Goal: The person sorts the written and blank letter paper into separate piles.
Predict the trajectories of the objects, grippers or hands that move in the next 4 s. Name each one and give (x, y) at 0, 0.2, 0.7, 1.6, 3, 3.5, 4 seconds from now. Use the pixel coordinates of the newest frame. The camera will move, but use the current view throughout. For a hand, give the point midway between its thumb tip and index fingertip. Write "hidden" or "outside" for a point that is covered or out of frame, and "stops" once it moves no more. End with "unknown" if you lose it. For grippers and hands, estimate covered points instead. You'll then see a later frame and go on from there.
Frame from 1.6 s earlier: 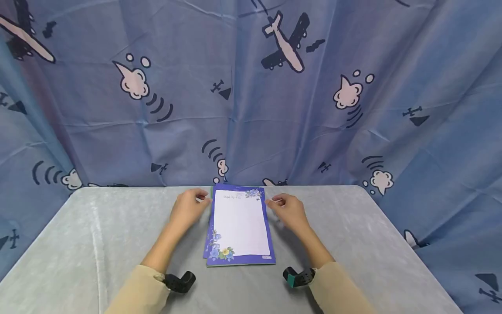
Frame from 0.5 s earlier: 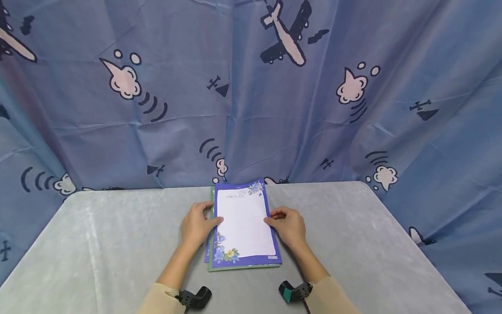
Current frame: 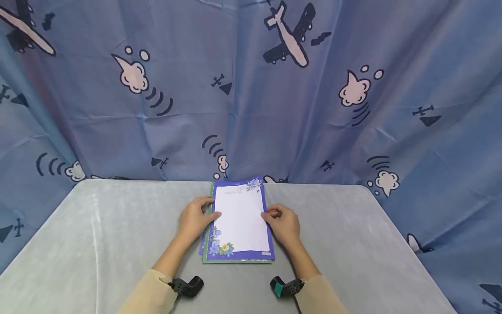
purple-bordered written letter sheet: (240, 220) (240, 220) (240, 220) (243, 214) (266, 201) (286, 199) (295, 204)
left hand: (226, 206) (226, 206) (227, 206) (228, 206) (246, 183) (264, 181) (273, 190)
right hand: (273, 211) (274, 210) (274, 210) (277, 207) (304, 191) (324, 187) (332, 190)

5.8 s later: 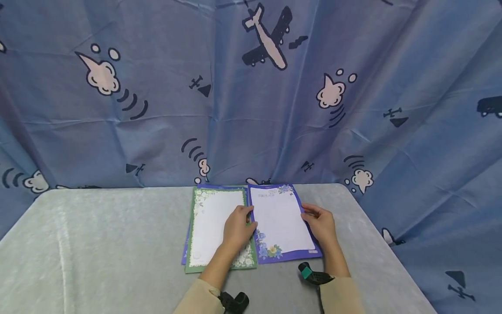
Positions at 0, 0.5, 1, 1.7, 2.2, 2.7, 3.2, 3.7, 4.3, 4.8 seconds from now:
left hand: (263, 214) (266, 214) (266, 215) (266, 216) (264, 209) (225, 209) (205, 211) stops
right hand: (310, 209) (312, 209) (312, 209) (310, 212) (306, 205) (287, 200) (265, 205) (255, 215) stops

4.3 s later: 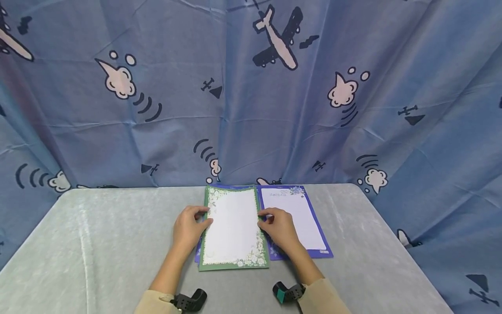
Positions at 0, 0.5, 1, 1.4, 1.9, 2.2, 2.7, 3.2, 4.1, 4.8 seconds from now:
green-bordered blank letter sheet: (233, 227) (232, 226) (232, 223) (233, 224) (233, 221) (235, 221) (231, 212) (221, 207) (191, 195) (168, 210)
left hand: (219, 215) (219, 213) (217, 208) (219, 208) (218, 208) (220, 206) (214, 201) (205, 194) (171, 181) (152, 193)
right hand: (266, 218) (266, 219) (266, 215) (269, 211) (267, 209) (269, 207) (268, 202) (263, 198) (234, 184) (207, 200)

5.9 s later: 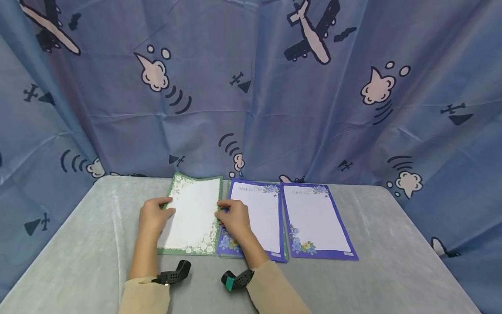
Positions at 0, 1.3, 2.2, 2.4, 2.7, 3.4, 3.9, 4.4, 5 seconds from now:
purple-bordered written letter sheet: (253, 219) (253, 219) (253, 220) (254, 220) (253, 219) (254, 216) (255, 216) (265, 214) (291, 207)
left hand: (182, 204) (213, 191) (239, 210) (240, 210) (240, 210) (240, 209) (240, 205) (248, 200) (272, 192)
right hand: (225, 208) (252, 204) (287, 209) (287, 210) (287, 211) (287, 206) (289, 204) (299, 199) (327, 194)

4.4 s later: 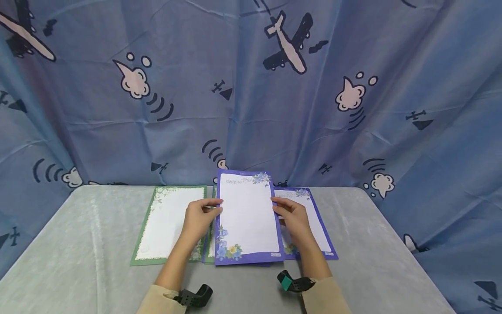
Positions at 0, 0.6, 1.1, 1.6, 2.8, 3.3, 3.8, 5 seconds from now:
purple-bordered written letter sheet: (248, 217) (273, 209) (293, 206) (307, 214) (296, 224) stops
left hand: (231, 204) (254, 196) (275, 192) (286, 203) (283, 217) (284, 217) (284, 215) (234, 201)
right hand: (281, 201) (307, 196) (328, 194) (337, 199) (325, 211) (323, 212) (323, 213) (291, 200)

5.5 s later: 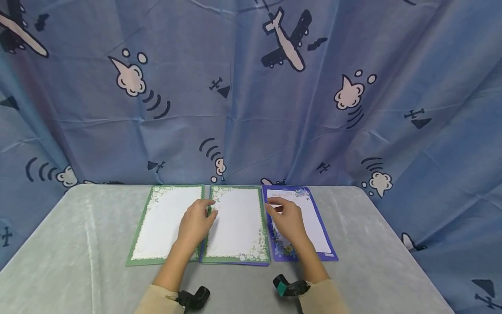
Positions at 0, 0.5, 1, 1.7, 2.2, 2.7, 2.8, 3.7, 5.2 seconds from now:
green-bordered blank letter sheet: (236, 223) (236, 223) (235, 223) (235, 224) (234, 222) (236, 220) (236, 220) (227, 213) (177, 196)
left hand: (225, 207) (224, 213) (224, 217) (224, 215) (224, 214) (224, 212) (224, 210) (214, 197) (165, 183)
right hand: (275, 202) (268, 213) (267, 212) (268, 212) (268, 212) (268, 210) (268, 210) (264, 204) (217, 187)

